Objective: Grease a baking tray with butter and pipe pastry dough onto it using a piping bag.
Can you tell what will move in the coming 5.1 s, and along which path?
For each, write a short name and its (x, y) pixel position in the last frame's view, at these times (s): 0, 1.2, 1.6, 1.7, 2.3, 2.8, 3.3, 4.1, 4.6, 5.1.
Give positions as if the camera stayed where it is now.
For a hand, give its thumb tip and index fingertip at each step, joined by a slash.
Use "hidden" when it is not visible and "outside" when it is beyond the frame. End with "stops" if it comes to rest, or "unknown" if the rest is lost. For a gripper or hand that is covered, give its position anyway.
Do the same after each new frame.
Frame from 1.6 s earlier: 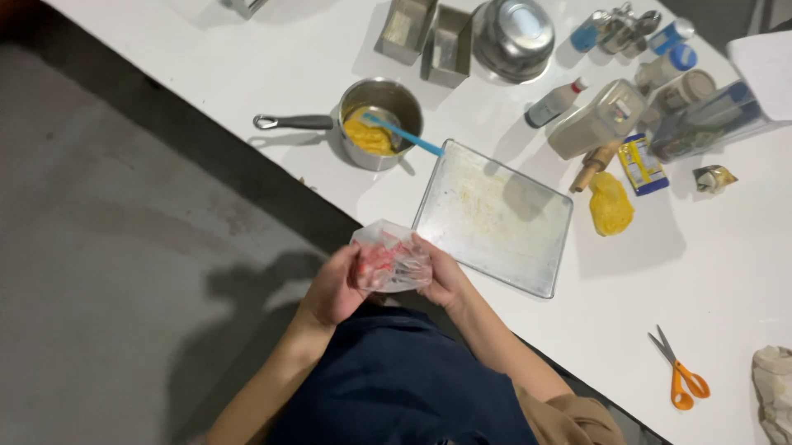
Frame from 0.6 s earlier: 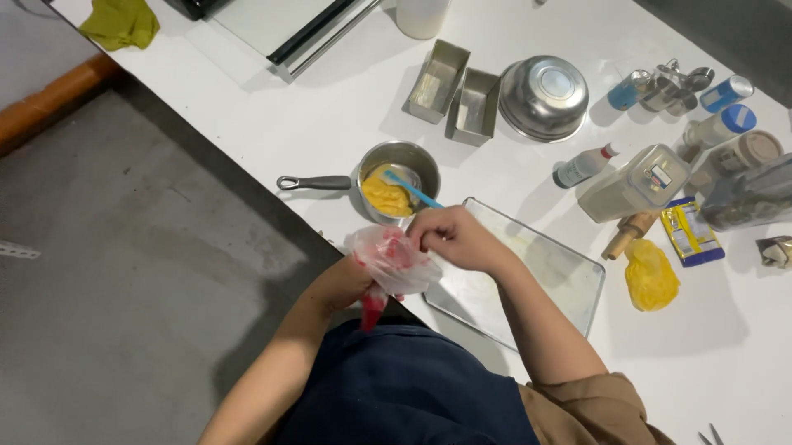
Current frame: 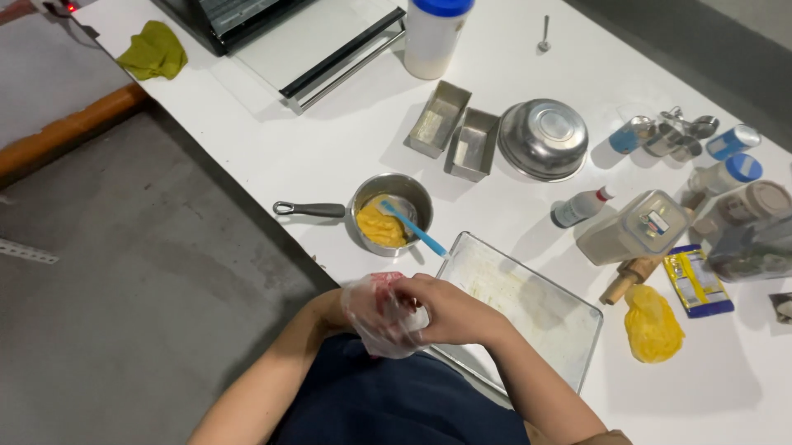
clear piping bag with red print: (381, 314) (268, 215) (296, 244) (300, 245) (309, 244) (300, 217) (311, 219) (348, 257) (287, 234) (263, 231)
blue silicone spatula: (412, 227) (383, 222) (403, 225) (403, 228) (381, 250) (399, 238) (399, 246) (352, 241) (419, 233) (415, 238)
steel saucepan with dark handle: (390, 214) (390, 214) (373, 232) (375, 230) (384, 229) (376, 222) (373, 232) stops
left hand: (390, 306)/(410, 303) (303, 256)/(301, 242) (310, 255)/(310, 226) (313, 256)/(309, 229) (318, 253)/(318, 227) (307, 231)/(319, 210) (310, 251)/(351, 221) (345, 266)/(358, 269) (288, 248)/(318, 224) (260, 235)/(291, 214)
right hand: (409, 336)/(387, 298) (397, 243)/(406, 236) (428, 239)/(420, 229) (423, 243)/(413, 229) (389, 257)/(387, 250) (415, 268)/(411, 256) (439, 256)/(424, 242) (378, 251)/(390, 244) (445, 235)/(448, 241) (432, 238)/(429, 242)

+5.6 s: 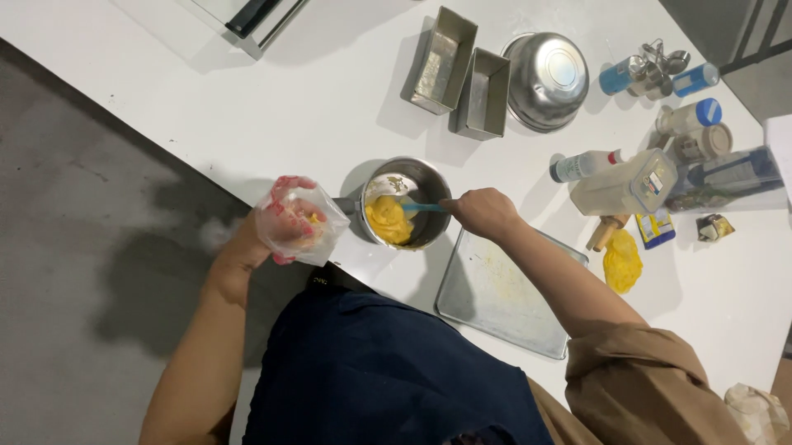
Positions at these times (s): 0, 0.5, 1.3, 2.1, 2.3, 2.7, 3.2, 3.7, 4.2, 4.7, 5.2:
clear piping bag with red print: (298, 221) (270, 192) (298, 199) (336, 206) (363, 219) (391, 237) (380, 227) (387, 212) (448, 189) (525, 194) (526, 187)
blue silicone spatula: (428, 208) (422, 212) (390, 234) (479, 233) (479, 238) (447, 229) (436, 237) (438, 232) (435, 219) stops
left hand: (309, 229)/(310, 188) (279, 193)/(280, 158) (306, 205)/(314, 168) (342, 232)/(367, 183) (362, 255)/(406, 205) (403, 274)/(401, 263) (402, 237)/(392, 220) (395, 222)/(423, 194) (459, 181)/(465, 169) (535, 192)/(550, 174) (547, 178)/(575, 159)
right hand: (457, 210)/(443, 202) (452, 218)/(434, 205) (405, 248)/(397, 240) (523, 259)/(508, 241) (537, 246)/(515, 233) (488, 228)/(473, 219) (506, 251)/(462, 225) (475, 244)/(462, 232) (491, 202)/(481, 211) (586, 176)/(588, 160) (478, 167)/(482, 144)

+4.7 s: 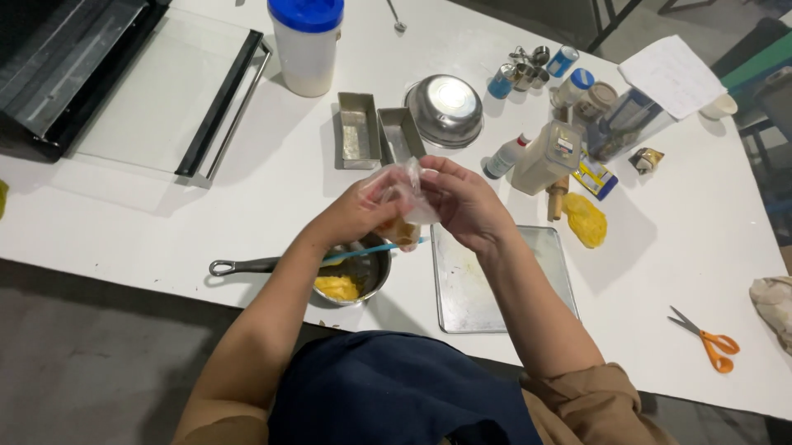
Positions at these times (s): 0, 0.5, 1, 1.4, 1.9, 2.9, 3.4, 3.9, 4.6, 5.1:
clear piping bag with red print: (402, 208) (410, 204) (391, 193) (388, 200) (393, 207) (374, 240) (418, 227) (418, 229) (419, 227) (483, 243)
left hand: (406, 203)/(414, 187) (408, 190)/(421, 169) (395, 165)/(402, 173) (397, 170)/(410, 185) (396, 190)/(400, 178) (397, 155)/(407, 172) (370, 210)/(379, 222) (358, 208)/(369, 220) (372, 231)/(378, 226) (454, 270)/(453, 267)
right hand: (432, 176)/(431, 165) (375, 208)/(372, 191) (351, 218)/(336, 215) (358, 230)/(349, 227) (377, 218)/(371, 200) (373, 217)/(359, 218) (427, 188)/(426, 210) (427, 194)/(428, 215) (435, 190)/(426, 211) (508, 222)/(474, 200)

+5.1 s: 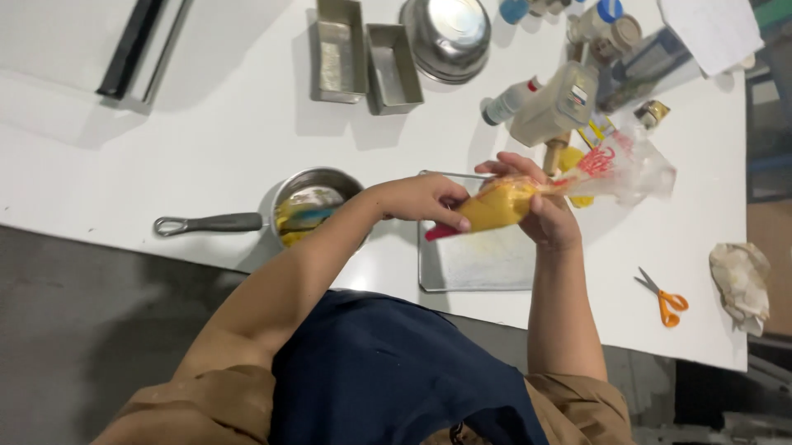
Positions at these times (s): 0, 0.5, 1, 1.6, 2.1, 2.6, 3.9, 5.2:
clear piping bag with red print: (505, 203) (518, 192) (504, 179) (535, 222) (524, 219) (509, 217) (490, 173) (479, 165)
left hand: (467, 229)/(463, 222) (453, 188)/(450, 182) (438, 249)/(430, 241) (484, 231)/(485, 241) (472, 230)/(479, 243) (427, 236)/(429, 240) (462, 222)/(451, 186) (475, 215)/(449, 182)
right hand: (545, 187)/(503, 151) (554, 151)/(526, 186) (536, 149)/(522, 168) (567, 207)/(539, 192) (552, 199)/(528, 196) (529, 182)/(520, 203) (516, 147)/(496, 165) (489, 137)/(477, 161)

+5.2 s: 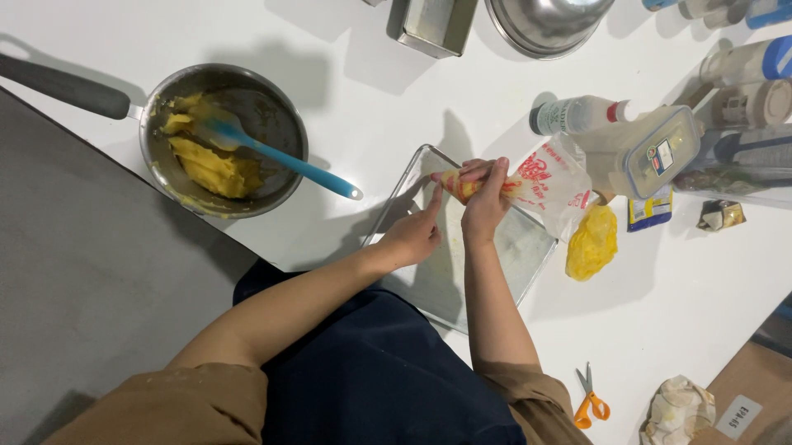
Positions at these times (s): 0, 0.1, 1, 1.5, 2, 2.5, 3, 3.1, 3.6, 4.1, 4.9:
clear piping bag with red print: (476, 184) (477, 185) (472, 182) (472, 182) (473, 182) (473, 182) (474, 181) (474, 181) (526, 208) (489, 277) (460, 238)
left hand: (438, 234)/(435, 179) (438, 234)/(434, 180) (442, 236)/(435, 181) (442, 238)/(435, 182) (444, 240)/(436, 182) (446, 242)/(436, 184) (446, 243)/(437, 183) (447, 242)/(437, 182) (440, 281)/(447, 250) (467, 287)/(479, 252) (448, 310)/(436, 238)
right hand: (505, 161)/(474, 180) (503, 161)/(475, 178) (510, 156)/(478, 178) (513, 156)/(483, 177) (514, 154)/(484, 177) (515, 152)/(486, 176) (513, 151)/(483, 178) (512, 150)/(481, 178) (587, 190)/(555, 209) (501, 277)/(488, 239) (498, 217)/(465, 237)

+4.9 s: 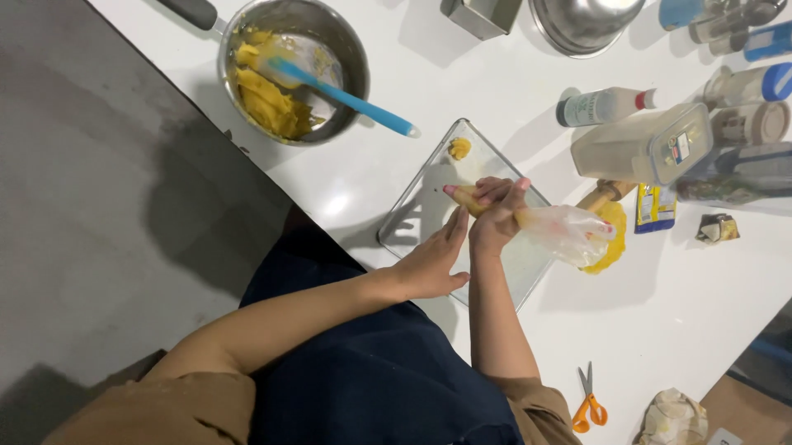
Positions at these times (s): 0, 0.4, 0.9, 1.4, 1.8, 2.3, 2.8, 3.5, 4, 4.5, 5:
clear piping bag with red print: (489, 205) (487, 208) (485, 205) (486, 202) (487, 201) (488, 200) (488, 202) (547, 229) (509, 268) (472, 250) (462, 247)
left hand: (468, 278)/(463, 208) (469, 275)/(462, 207) (467, 274)/(461, 208) (468, 275)/(463, 209) (469, 274)/(465, 208) (467, 274)/(464, 208) (467, 276)/(465, 208) (516, 262)/(528, 215) (445, 247)/(451, 205) (414, 282)/(428, 249) (424, 303)/(439, 241)
right hand: (530, 182)/(493, 205) (522, 181)/(491, 205) (521, 177)/(491, 200) (524, 175)/(493, 199) (526, 175)/(495, 198) (525, 174)/(497, 197) (527, 177)/(500, 200) (608, 204)/(561, 196) (545, 245)/(488, 262) (500, 232)/(463, 228) (501, 238)/(461, 242)

